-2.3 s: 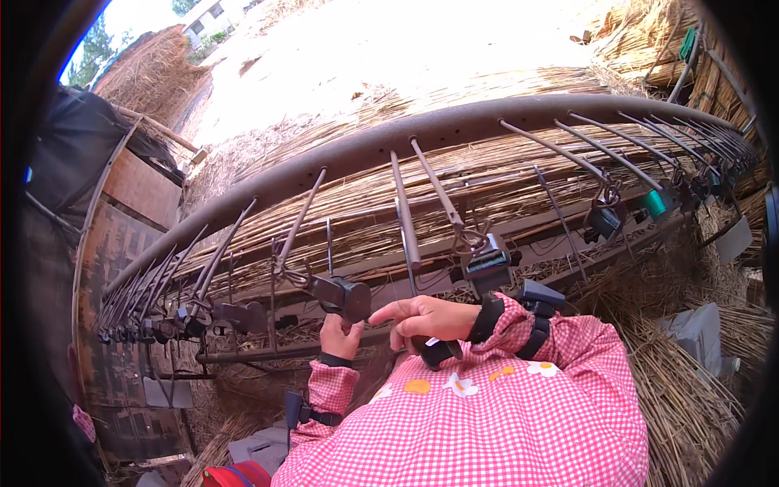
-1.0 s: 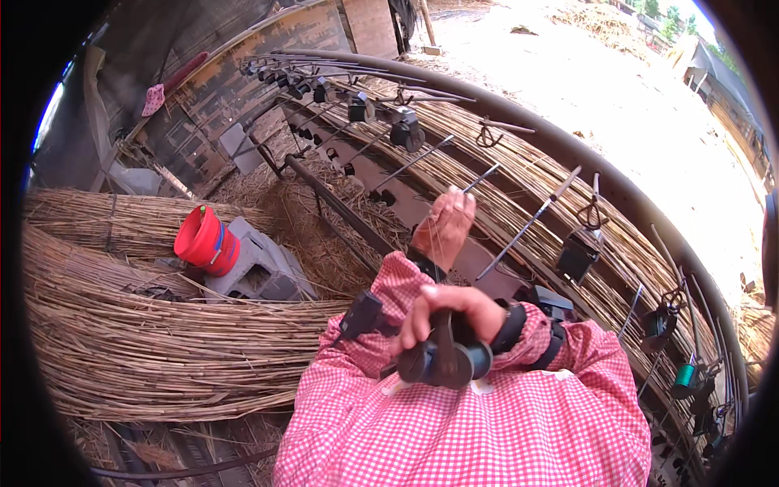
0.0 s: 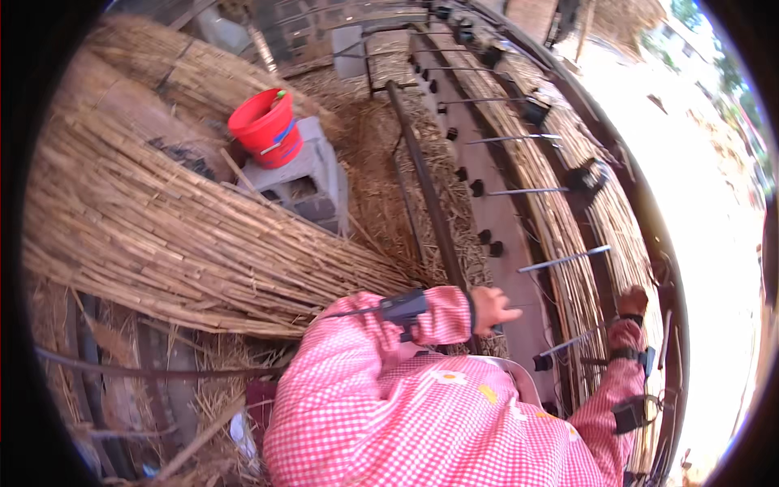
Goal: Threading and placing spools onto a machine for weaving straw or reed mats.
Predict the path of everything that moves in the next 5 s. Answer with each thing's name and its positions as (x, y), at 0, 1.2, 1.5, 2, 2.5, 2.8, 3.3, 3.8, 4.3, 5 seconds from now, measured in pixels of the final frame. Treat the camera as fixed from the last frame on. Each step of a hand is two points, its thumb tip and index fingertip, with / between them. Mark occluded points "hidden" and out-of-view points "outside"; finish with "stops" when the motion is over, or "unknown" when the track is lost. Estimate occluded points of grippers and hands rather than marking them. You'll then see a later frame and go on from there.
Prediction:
dark thread spool in metal holder: hidden (606, 271) (593, 277) (627, 265) (624, 286) stops
dark thread spool in metal holder: (631, 414) (631, 414) (631, 414) (631, 414) (638, 396) (655, 440) outside (628, 337) (623, 324) (571, 451)
dark thread spool in metal holder: hidden hidden hidden hidden (533, 363) (545, 408) (516, 453) (634, 336) hidden hidden
left hand: (494, 326)/(520, 307) (605, 273)/(606, 241) (586, 294)/(604, 263) (637, 296)/(645, 241) (593, 352)/(611, 337) (654, 378)/(641, 398) (557, 378)/(557, 377) (620, 302)/(633, 297) (608, 332)/(625, 302) (500, 403)/(568, 374)
right hand: (623, 290)/(626, 294) (616, 284)/(615, 274) (606, 284)/(585, 287) (594, 325)/(593, 323) (550, 336)/(549, 334) (578, 389)/(575, 374) (553, 412)/(509, 426) (636, 339)/(635, 324) (593, 343)/(589, 343) (581, 414)/(554, 411)

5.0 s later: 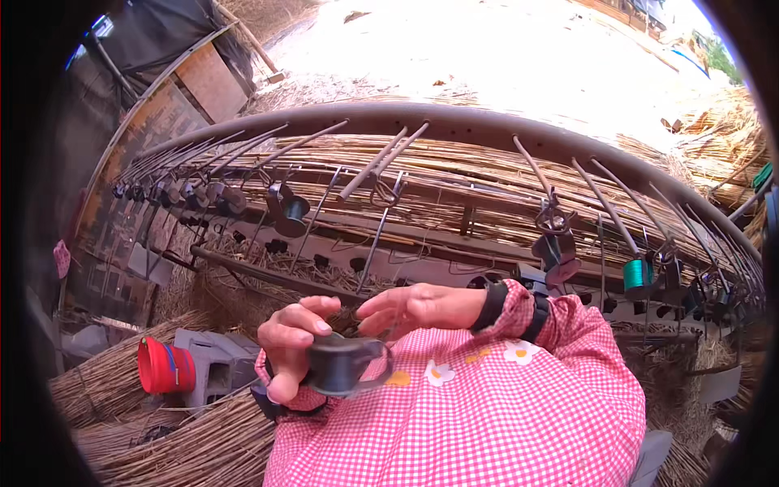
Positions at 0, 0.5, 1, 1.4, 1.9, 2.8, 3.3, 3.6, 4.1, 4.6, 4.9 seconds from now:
dark thread spool in metal holder: (344, 365) (430, 294) (455, 191) (424, 254) (385, 252) (391, 227) stops
dark thread spool in metal holder: (556, 256) (556, 256) (556, 256) (556, 256) (556, 256) (574, 256) (565, 432) (533, 329) (533, 198) (510, 310) (421, 369)
dark thread spool in metal holder: hidden hidden hidden hidden hidden (518, 376) (508, 434) (502, 347) hidden hidden hidden
left hand: (273, 387)/(294, 320) (387, 233)/(386, 223) (453, 217)/(438, 162) (436, 262)/(434, 224) (412, 259)/(352, 233) (558, 225)/(567, 216) (505, 300)/(502, 294) (467, 273)/(457, 266) (536, 221)/(505, 173) (503, 317)/(506, 286) (432, 378)/(420, 353)
right hand: (401, 304)/(392, 325) (452, 242)/(417, 267) (458, 185)/(440, 185) (465, 205)/(456, 204) (492, 219)/(496, 212) (525, 324)/(501, 341) (534, 394)/(520, 415) (526, 281)/(497, 317) (542, 184)/(526, 180) (534, 187)/(537, 187) (502, 199)/(508, 188)

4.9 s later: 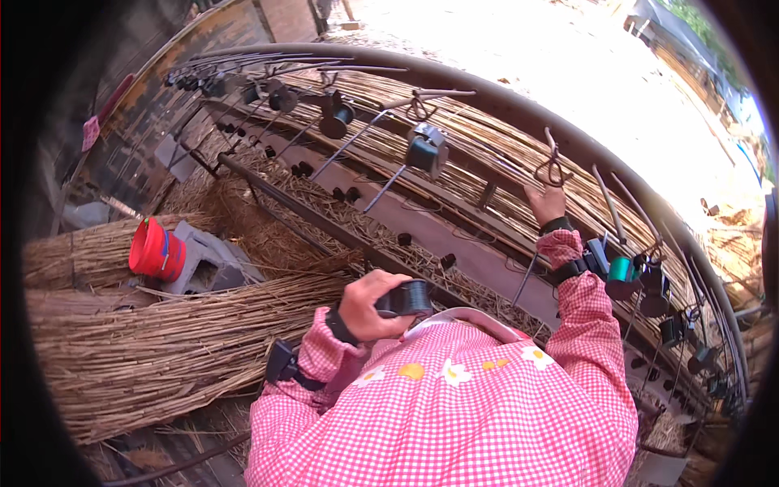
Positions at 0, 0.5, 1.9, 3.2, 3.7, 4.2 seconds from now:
dark thread spool in metal holder: (407, 298) (438, 390) (507, 238) (520, 192) stops
dark thread spool in metal holder: hidden hidden hidden hidden (596, 210) (610, 236)
left hand: (413, 313)/(412, 283) (481, 291)/(479, 276) (528, 252)/(524, 192) (479, 214)/(514, 202) (533, 194)/(597, 195) (592, 195)/(629, 226)
right hand: (531, 191)/(539, 185) (505, 342)/(464, 365) (533, 226)/(533, 228) (551, 307)/(552, 299) (519, 283)/(525, 280) (521, 278)/(523, 274)

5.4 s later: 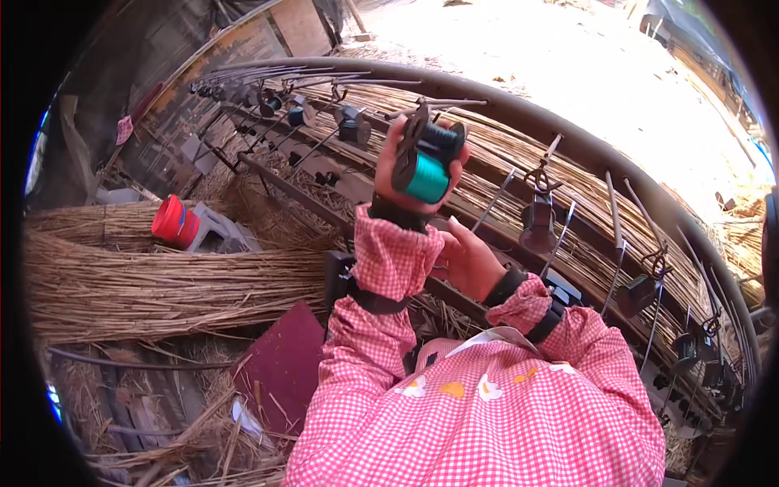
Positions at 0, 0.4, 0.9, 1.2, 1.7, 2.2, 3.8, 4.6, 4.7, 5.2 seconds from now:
green thread spool in metal holder: (422, 174) (467, 231) (373, 250) (407, 277) (478, 153) hidden (423, 262) (480, 249) (475, 256) (450, 283)
dark thread spool in metal holder: (439, 136) (509, 209) (431, 265) (459, 263) (499, 157) hidden hidden hidden hidden hidden
left hand: (404, 121)/(454, 121) (476, 162)/(515, 187) (376, 227)/(388, 229) (457, 205)/(454, 214) (476, 143)/(468, 131) (442, 267)/(431, 239) (401, 228)/(406, 213) (418, 223)/(426, 221) (411, 226)/(418, 223) (372, 233)/(378, 230)
right hand: (456, 221)/(421, 231) (481, 208)/(444, 210) (423, 215)/(399, 230) (471, 221)/(444, 224) (484, 130)/(467, 146) (361, 165)/(346, 180) (379, 207)/(378, 219) (432, 235)/(432, 241) (424, 243)/(422, 249) (384, 337)/(379, 333)

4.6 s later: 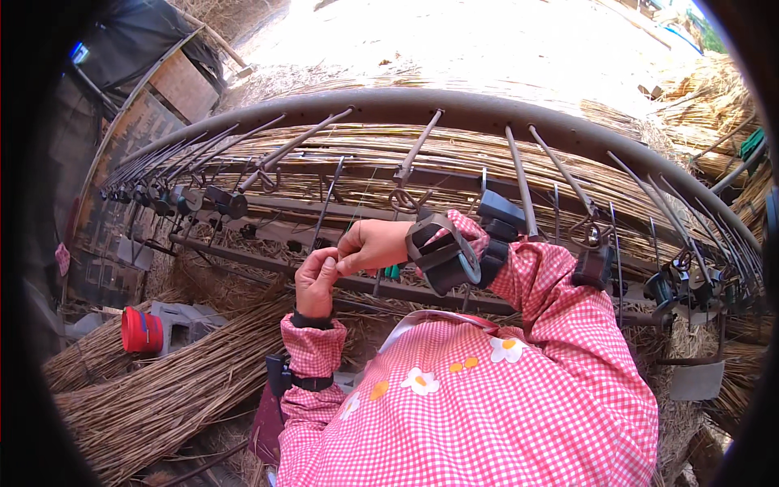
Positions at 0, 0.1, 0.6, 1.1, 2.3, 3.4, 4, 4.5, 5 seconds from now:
green thread spool in metal holder: (392, 270) (391, 278) (369, 320) (337, 381) (351, 169) (218, 142) (301, 253) (344, 247) (320, 235)
left hand: (333, 259)/(340, 252) (328, 263)/(335, 256) (299, 281)/(303, 275) (343, 238)/(336, 225) (371, 169)/(365, 167) (263, 146)/(247, 139) (338, 250)/(309, 220) (384, 211)/(394, 214) (370, 257)/(384, 261)
right hand: (345, 270)/(350, 273) (340, 281)/(344, 285) (340, 383)/(337, 379) (344, 321)/(330, 341) (379, 180)/(387, 182) (386, 208)/(381, 201) (417, 264)/(413, 256) (447, 274)/(442, 266) (459, 189)/(462, 193)

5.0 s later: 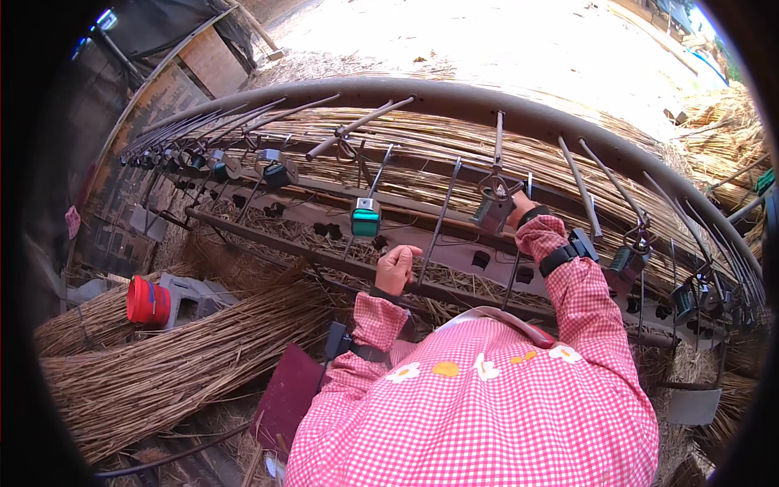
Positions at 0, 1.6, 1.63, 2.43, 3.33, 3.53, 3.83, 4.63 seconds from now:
green thread spool in metal holder: (365, 218) (404, 262) (408, 260) (386, 207) (367, 192) stops
dark thread spool in metal holder: (493, 211) (493, 211) (493, 211) (493, 211) (570, 239) (554, 285) (542, 355) (494, 173)
dark thread spool in metal holder: hidden hidden hidden hidden (545, 308) (569, 303) (499, 354) hidden
left hand: (411, 246)/(423, 252) (363, 240)/(401, 217) (362, 240)/(400, 217) (374, 226)/(368, 182) (566, 191)/(574, 198) (572, 237)/(556, 226) (459, 348)/(463, 344) (511, 184)/(491, 144)
right hand: (501, 190)/(501, 195) (472, 266)/(473, 259) (472, 266)/(474, 259) (471, 267)/(470, 258) (551, 259)/(535, 263) (585, 256)/(544, 236) (529, 275)/(520, 325) (510, 165)/(497, 165)

